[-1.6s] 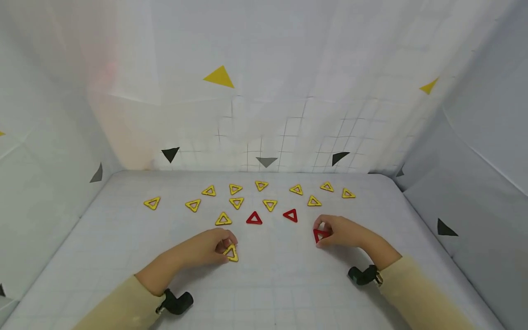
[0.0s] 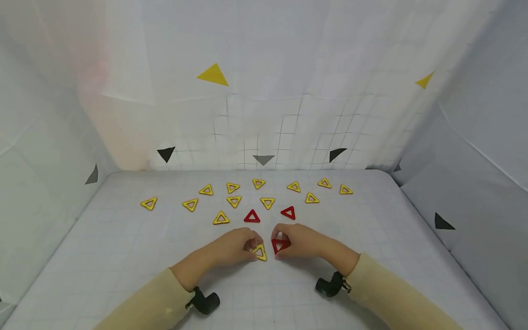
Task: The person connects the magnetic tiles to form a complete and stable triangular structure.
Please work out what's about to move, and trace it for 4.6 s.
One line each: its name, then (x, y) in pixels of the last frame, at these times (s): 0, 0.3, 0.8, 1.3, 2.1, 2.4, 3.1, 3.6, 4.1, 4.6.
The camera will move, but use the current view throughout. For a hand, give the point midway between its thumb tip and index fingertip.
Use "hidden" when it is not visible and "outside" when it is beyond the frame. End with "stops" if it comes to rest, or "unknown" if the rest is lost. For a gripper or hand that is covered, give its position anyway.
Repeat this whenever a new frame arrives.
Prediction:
left hand: (265, 252) (267, 252) (268, 251) (268, 252) (268, 251) (268, 251) (267, 251) (252, 244) (213, 216) (176, 200)

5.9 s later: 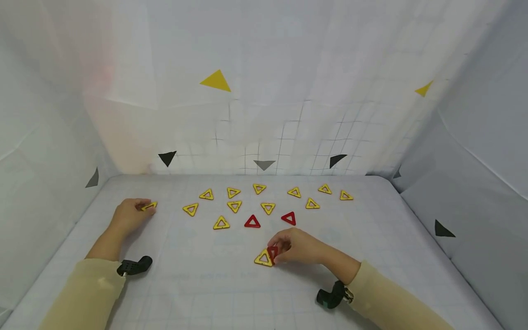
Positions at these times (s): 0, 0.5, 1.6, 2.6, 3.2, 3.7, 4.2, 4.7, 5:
yellow triangular magnetic tile: (150, 206) (152, 211) (176, 233) (211, 246) (230, 249) (241, 254) (254, 256) (261, 257) (261, 258)
left hand: (158, 206) (159, 213) (182, 232) (218, 242) (236, 246) (245, 254) (257, 254) (264, 256) (265, 256)

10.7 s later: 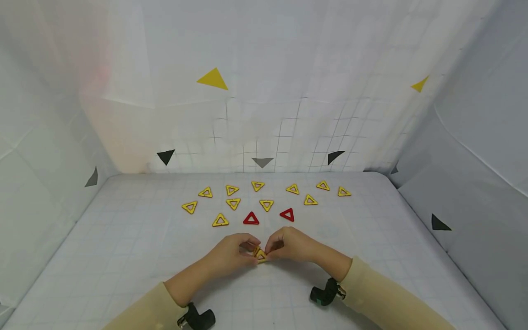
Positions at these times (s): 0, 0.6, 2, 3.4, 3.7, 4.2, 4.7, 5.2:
yellow triangular magnetic tile: (310, 201) (310, 201) (310, 201) (309, 209) (310, 219) (305, 229) (292, 243) (282, 248)
right hand: (272, 258) (272, 262) (316, 206) (313, 210) (312, 219) (309, 229) (296, 243) (285, 248)

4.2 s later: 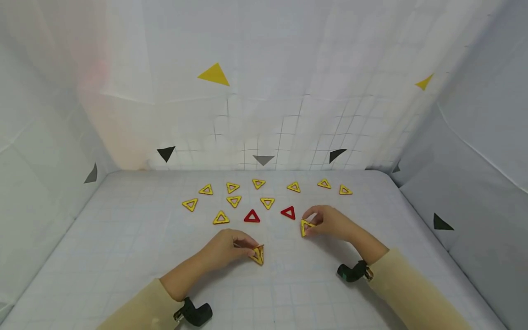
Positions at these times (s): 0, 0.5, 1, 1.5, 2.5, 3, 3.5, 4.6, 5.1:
yellow triangular magnetic tile: (306, 227) (293, 242) (283, 246) (276, 249) (272, 251) (270, 251) (267, 251) (263, 252) (262, 253)
right hand: (310, 227) (297, 241) (286, 247) (279, 248) (276, 253) (275, 252) (272, 253) stops

